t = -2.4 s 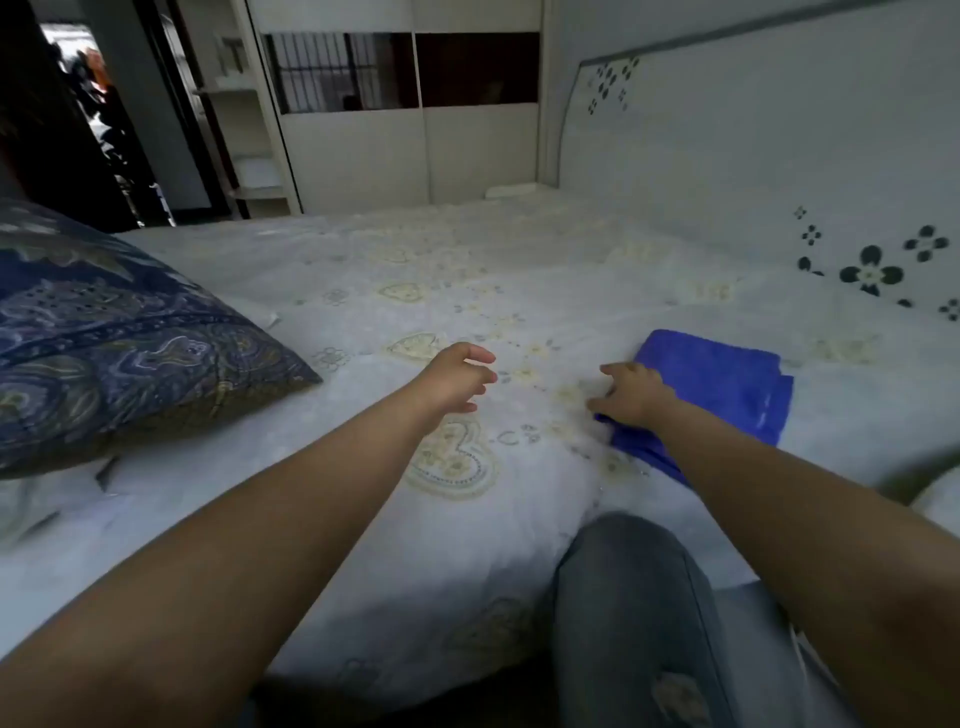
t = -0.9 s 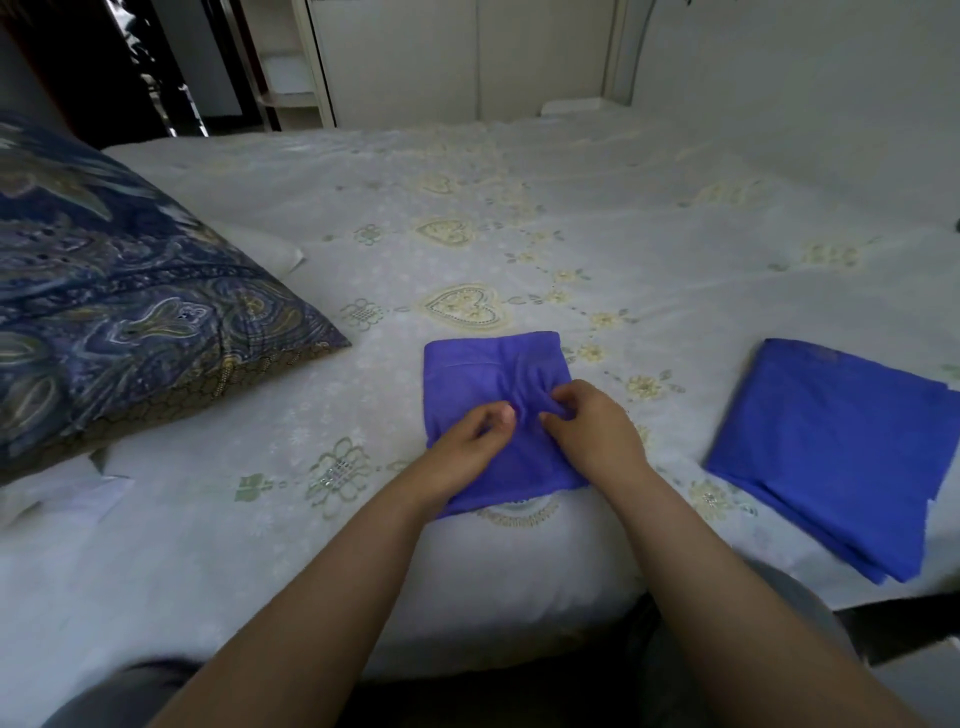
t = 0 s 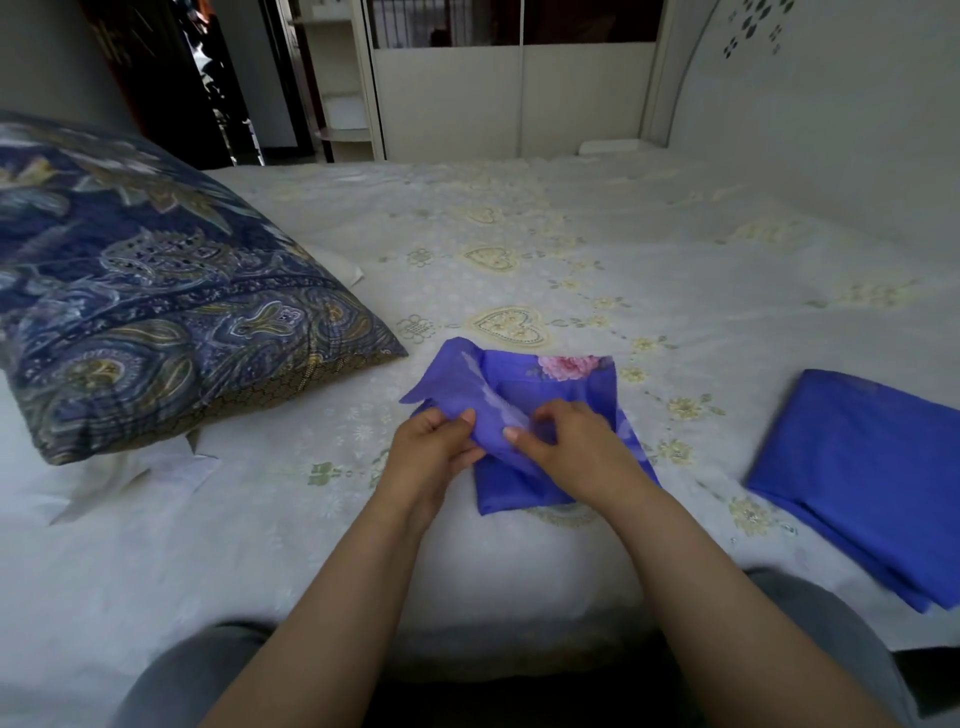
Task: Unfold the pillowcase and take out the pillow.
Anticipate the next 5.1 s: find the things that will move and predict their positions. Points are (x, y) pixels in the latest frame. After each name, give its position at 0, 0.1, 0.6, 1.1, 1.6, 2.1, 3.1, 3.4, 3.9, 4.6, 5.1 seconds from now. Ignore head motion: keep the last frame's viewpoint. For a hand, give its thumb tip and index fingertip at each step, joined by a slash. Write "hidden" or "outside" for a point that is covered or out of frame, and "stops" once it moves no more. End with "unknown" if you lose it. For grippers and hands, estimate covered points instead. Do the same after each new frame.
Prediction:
purple floral pillowcase: (522, 413) (515, 420) (508, 437) (544, 451) (546, 427) (489, 559) (440, 496) (456, 522) (435, 489) (402, 507) (402, 507)
navy paisley pillow: (158, 293) (158, 293) (158, 293) (158, 293) (158, 293) (158, 293) (158, 293) (158, 293) (158, 293) (74, 266) (81, 262)
left hand: (471, 415)/(482, 406) (446, 401)/(456, 389) (464, 390)/(432, 371) (459, 417)/(464, 427) (256, 298)/(279, 284) (275, 395)/(250, 405) (293, 363)/(306, 357) (411, 388)/(375, 413) (305, 306)/(314, 308) (169, 342)/(1, 288) (106, 330)/(21, 309)
right hand: (505, 431)/(535, 408) (534, 430)/(592, 390) (564, 436)/(560, 428) (628, 343)/(568, 371) (773, 301)/(770, 303) (701, 429)/(686, 418) (424, 381)/(407, 380) (396, 450)/(369, 452) (406, 428)/(398, 387) (289, 283)/(333, 268) (286, 258)/(284, 235)

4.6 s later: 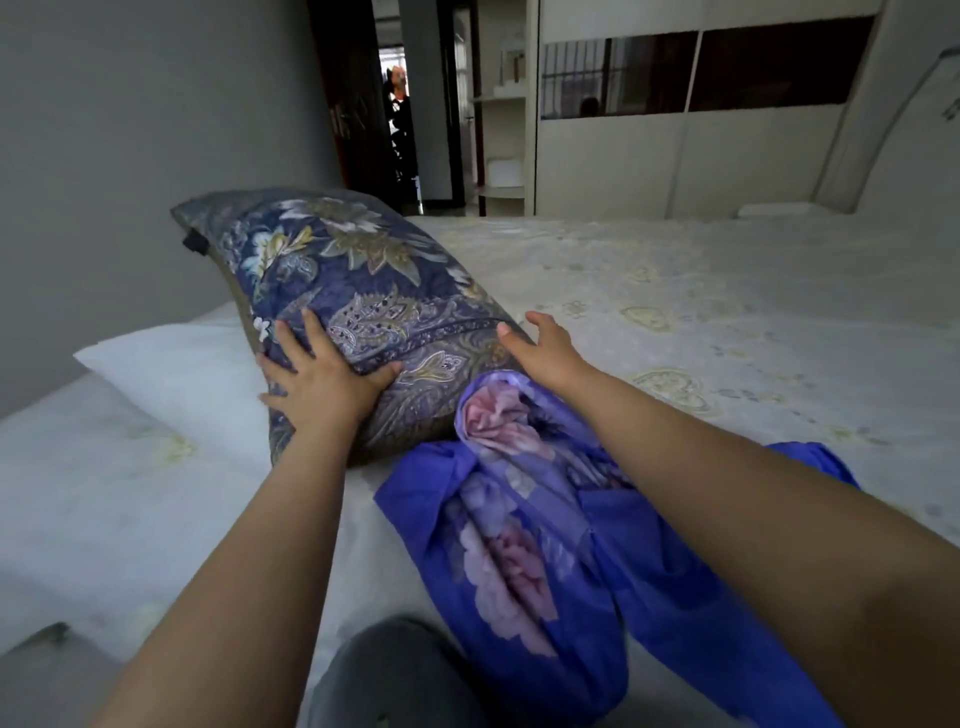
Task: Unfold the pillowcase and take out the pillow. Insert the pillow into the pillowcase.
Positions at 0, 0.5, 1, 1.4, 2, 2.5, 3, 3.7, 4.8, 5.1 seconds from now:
purple floral pillowcase: (570, 548) (570, 548) (570, 548) (570, 548) (570, 548) (570, 548) (570, 548) (570, 548) (554, 593) (485, 477)
navy paisley pillow: (360, 300) (361, 296) (796, 232) outside outside outside outside outside (894, 556) (859, 533)
left hand: (403, 365)/(308, 311) (364, 350)/(314, 327) (585, 298)/(596, 266) (698, 509)/(721, 462) (801, 647)/(931, 615) (874, 604)/outside (809, 479)/(789, 367) (823, 501)/(780, 465) (434, 512)/(419, 525) (409, 306)/(403, 307)
right hand: (499, 328)/(527, 317) (498, 306)/(499, 287) (844, 351)/(821, 329) (740, 584)/(723, 556) (847, 487)/(862, 429) (871, 438)/(876, 477) (838, 416)/(812, 404) (830, 509)/(778, 370) (652, 446)/(681, 434) (665, 429)/(700, 422)

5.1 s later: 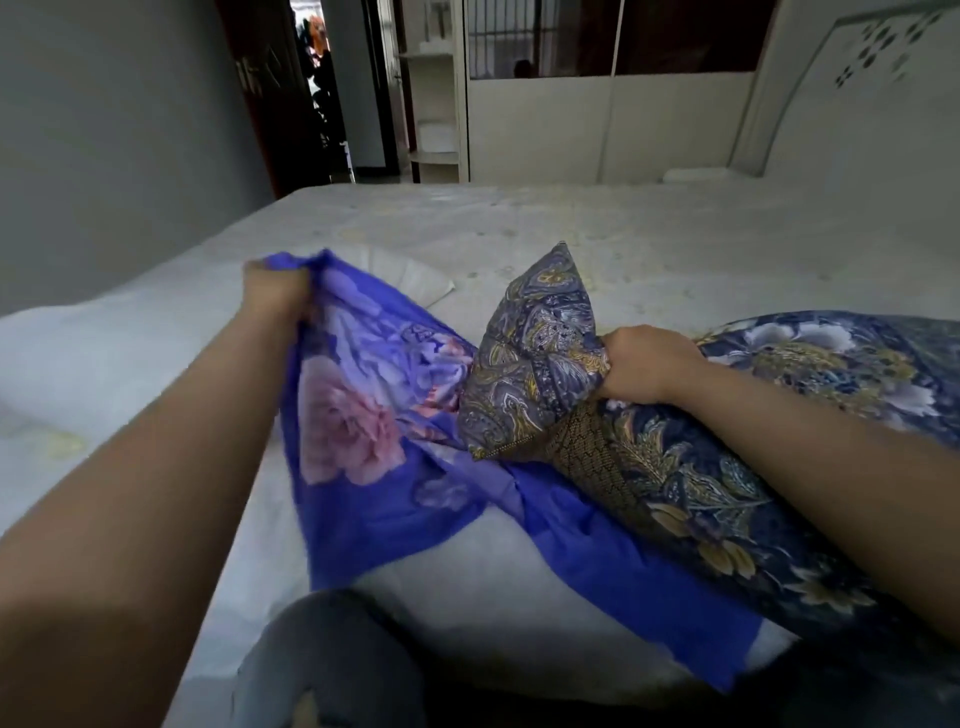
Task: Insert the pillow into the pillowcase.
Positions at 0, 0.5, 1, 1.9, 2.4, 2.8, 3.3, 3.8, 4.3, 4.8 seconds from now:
purple floral pillowcase: (413, 443) (451, 465) (415, 473) (443, 464) (468, 418) (451, 413) (468, 295) (479, 327) (476, 330) (488, 317)
navy paisley pillow: (735, 458) (742, 464) (758, 486) (774, 476) (741, 453) (690, 500) (655, 529) (660, 532) (662, 547) (649, 551)
left hand: (322, 272)/(316, 274) (430, 412)/(422, 402) (413, 322)/(422, 329) (531, 349)/(550, 317) (420, 364)/(422, 379) (459, 340)/(464, 346) (406, 319)/(410, 319) (384, 379)/(389, 347) (462, 381)/(455, 401) (418, 382)/(404, 361)
right hand: (584, 383)/(615, 374) (582, 379)/(597, 323) (619, 423)/(597, 379) (576, 392)/(565, 335) (578, 310)/(583, 296) (563, 322)/(586, 320) (465, 410)/(463, 313) (508, 384)/(505, 339) (493, 393)/(526, 347) (597, 374)/(621, 392)

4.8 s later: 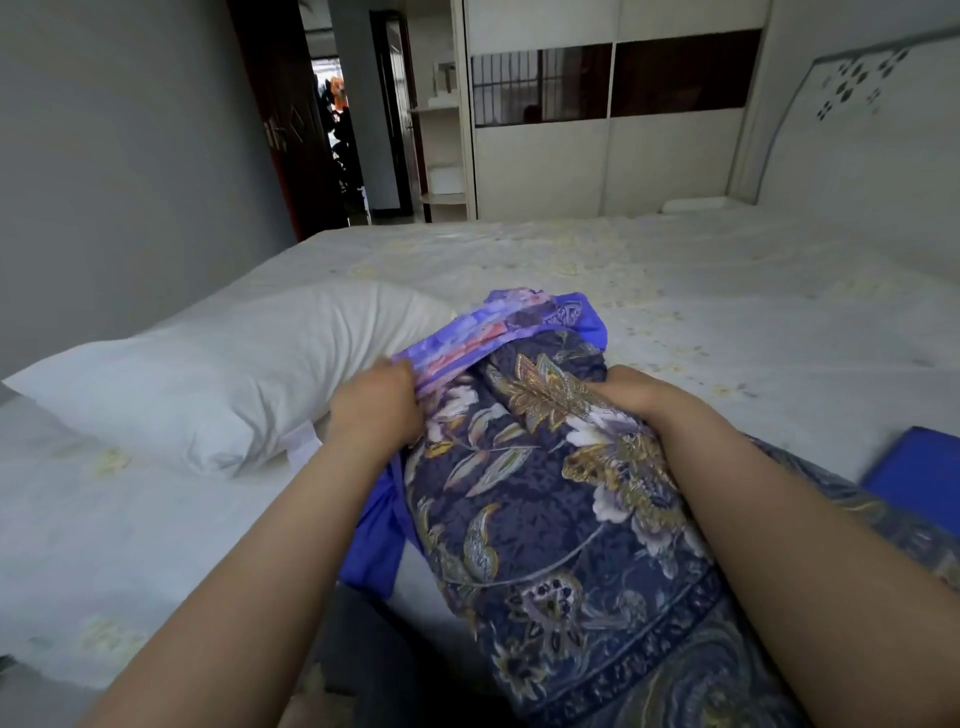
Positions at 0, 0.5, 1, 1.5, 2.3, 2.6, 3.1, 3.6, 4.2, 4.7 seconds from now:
purple floral pillowcase: (473, 338) (536, 334) (487, 325) (417, 397) (443, 268) (538, 370) (549, 415) (531, 441) (587, 384) (617, 401)
navy paisley pillow: (615, 540) (599, 564) (574, 563) (600, 577) (739, 310) (709, 511) (696, 518) (682, 530) (665, 510) (671, 532)
left hand: (412, 395)/(400, 378) (491, 282)/(492, 278) (434, 340)/(435, 323) (523, 429)/(492, 432) (466, 301)/(484, 337) (486, 396)/(458, 382) (460, 371)/(466, 381) (513, 432)/(476, 427) (489, 355)/(480, 355) (584, 399)/(584, 399)
right hand: (567, 384)/(588, 399) (491, 412)/(476, 387) (525, 395)/(554, 353) (548, 388)/(568, 416) (495, 317)/(487, 305) (491, 473)/(477, 442) (497, 414)/(500, 341) (546, 366)/(513, 347) (553, 345)/(572, 342) (643, 359)/(628, 324)

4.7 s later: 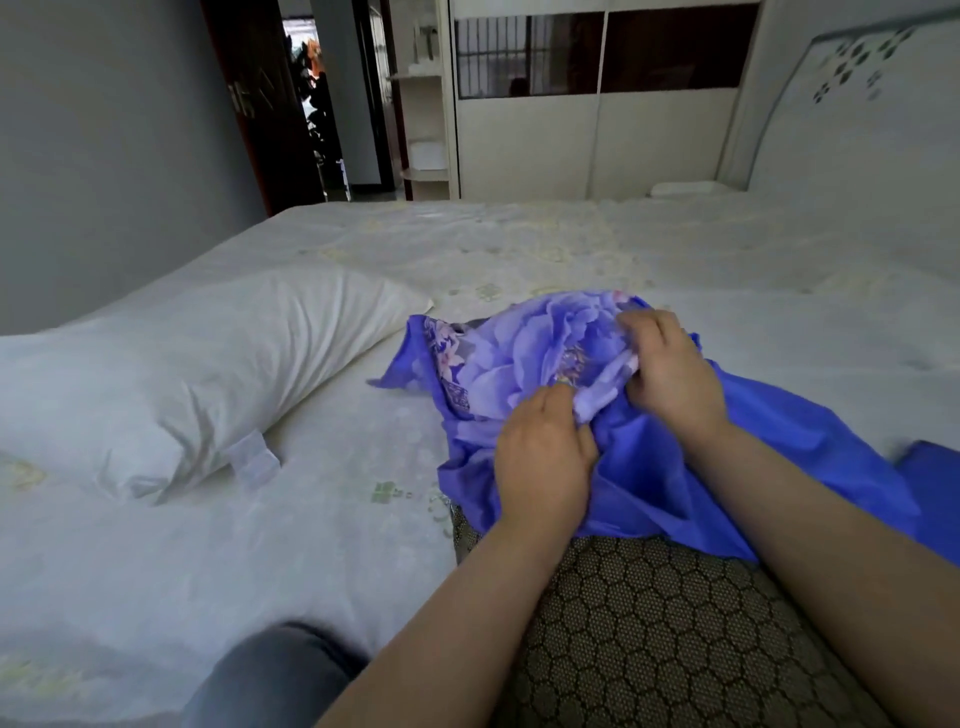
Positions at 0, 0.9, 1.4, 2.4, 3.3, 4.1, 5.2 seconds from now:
purple floral pillowcase: (607, 420) (591, 419) (601, 408) (597, 391) (582, 380) (560, 385) (543, 399)
navy paisley pillow: (667, 578) (636, 591) (644, 590) (638, 567) (626, 548) (605, 552) (602, 553)
left hand: (571, 422)/(570, 420) (549, 421)/(535, 393) (548, 420)/(562, 407) (547, 422)/(535, 389) (498, 429)/(498, 423) (446, 422)/(442, 430) (454, 453)/(445, 465)
right hand: (637, 369)/(621, 328) (649, 371)/(636, 367) (655, 403)/(643, 376) (656, 396)/(649, 401) (653, 376)/(631, 338) (513, 428)/(497, 414) (529, 424)/(516, 397)

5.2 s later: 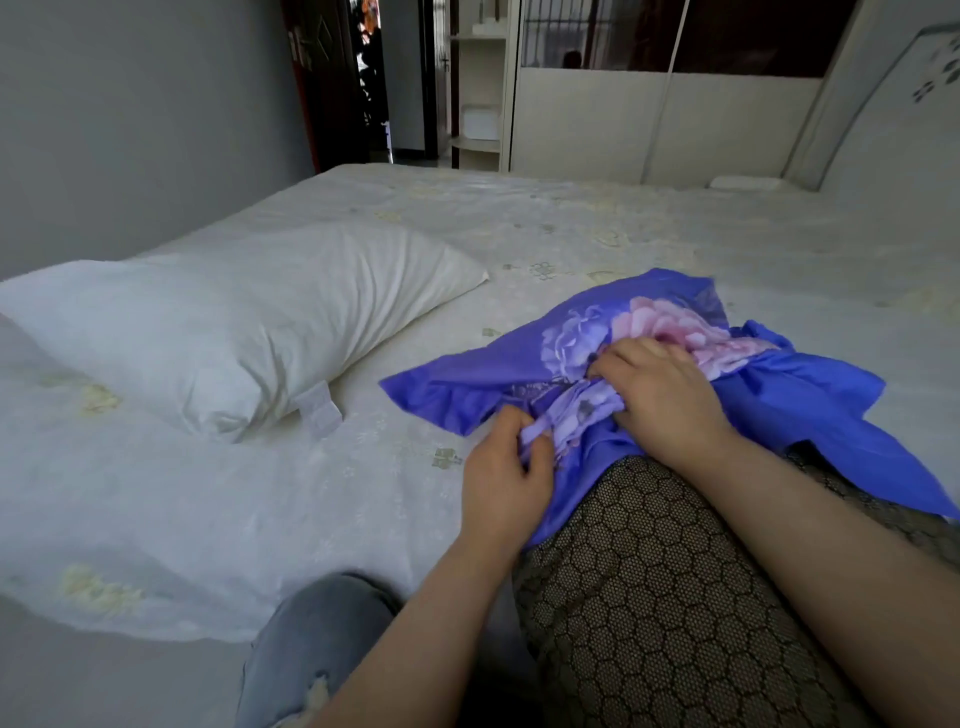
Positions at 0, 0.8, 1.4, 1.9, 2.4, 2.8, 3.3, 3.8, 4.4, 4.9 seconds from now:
purple floral pillowcase: (638, 383) (650, 396) (664, 393) (655, 384) (743, 273) (624, 286) (564, 306) (599, 360) (588, 341) (616, 367)
navy paisley pillow: (690, 548) (703, 569) (699, 564) (739, 564) (882, 533) (731, 526) (693, 507) (597, 542) (612, 531) (606, 538)
left hand: (540, 427)/(529, 439) (528, 443)/(513, 463) (528, 448)/(518, 445) (615, 441)/(591, 411) (686, 426)/(694, 414) (536, 376)/(580, 389) (571, 335)/(546, 357) (492, 418)/(489, 338) (585, 385)/(578, 373) (572, 398)/(577, 381)
right hand: (615, 408)/(599, 378) (602, 410)/(582, 387) (574, 410)/(591, 411) (746, 435)/(760, 432) (781, 243)/(772, 249) (561, 314)/(561, 292) (663, 341)/(652, 329) (534, 412)/(552, 394) (662, 357)/(652, 319) (619, 413)/(624, 377)

